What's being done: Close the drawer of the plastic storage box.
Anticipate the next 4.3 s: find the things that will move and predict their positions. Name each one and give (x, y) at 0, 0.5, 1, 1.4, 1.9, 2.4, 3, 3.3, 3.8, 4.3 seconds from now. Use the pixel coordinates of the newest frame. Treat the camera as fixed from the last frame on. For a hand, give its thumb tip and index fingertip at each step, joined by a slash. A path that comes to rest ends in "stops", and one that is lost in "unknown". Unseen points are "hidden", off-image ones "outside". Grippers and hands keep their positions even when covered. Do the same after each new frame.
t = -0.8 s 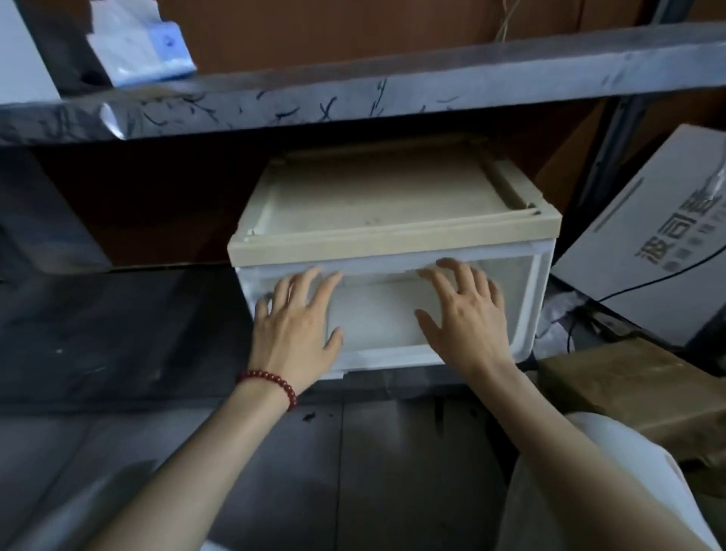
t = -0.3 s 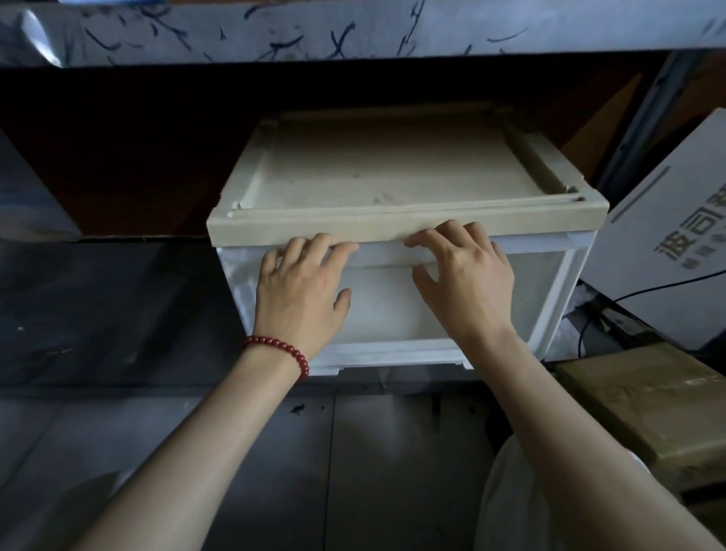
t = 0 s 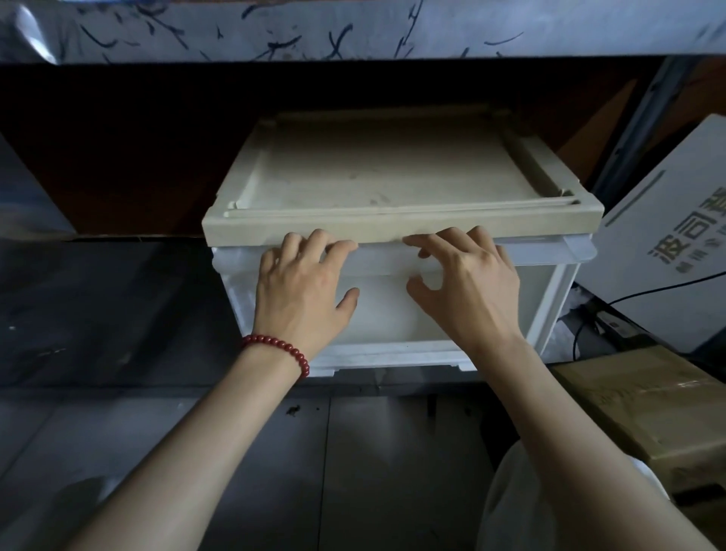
translucent ribbed plastic box door: (405, 255) (404, 269) (411, 302) (415, 334) (408, 340) (408, 336) (407, 358) (403, 346) (395, 325) (395, 306)
left hand: (353, 286)/(346, 241) (372, 310)/(354, 277) (369, 375)/(355, 338) (376, 429)/(364, 386) (377, 440)/(363, 394) (367, 445)/(358, 403) (357, 473)/(350, 426) (367, 462)/(358, 412) (374, 441)/(361, 383) (376, 407)/(360, 353)
right hand: (421, 276)/(414, 241) (420, 312)/(421, 272) (430, 376)/(430, 332) (441, 425)/(436, 371) (419, 438)/(424, 385) (419, 446)/(428, 394) (418, 474)/(423, 411) (410, 459)/(416, 404) (403, 446)/(404, 377) (386, 406)/(399, 349)

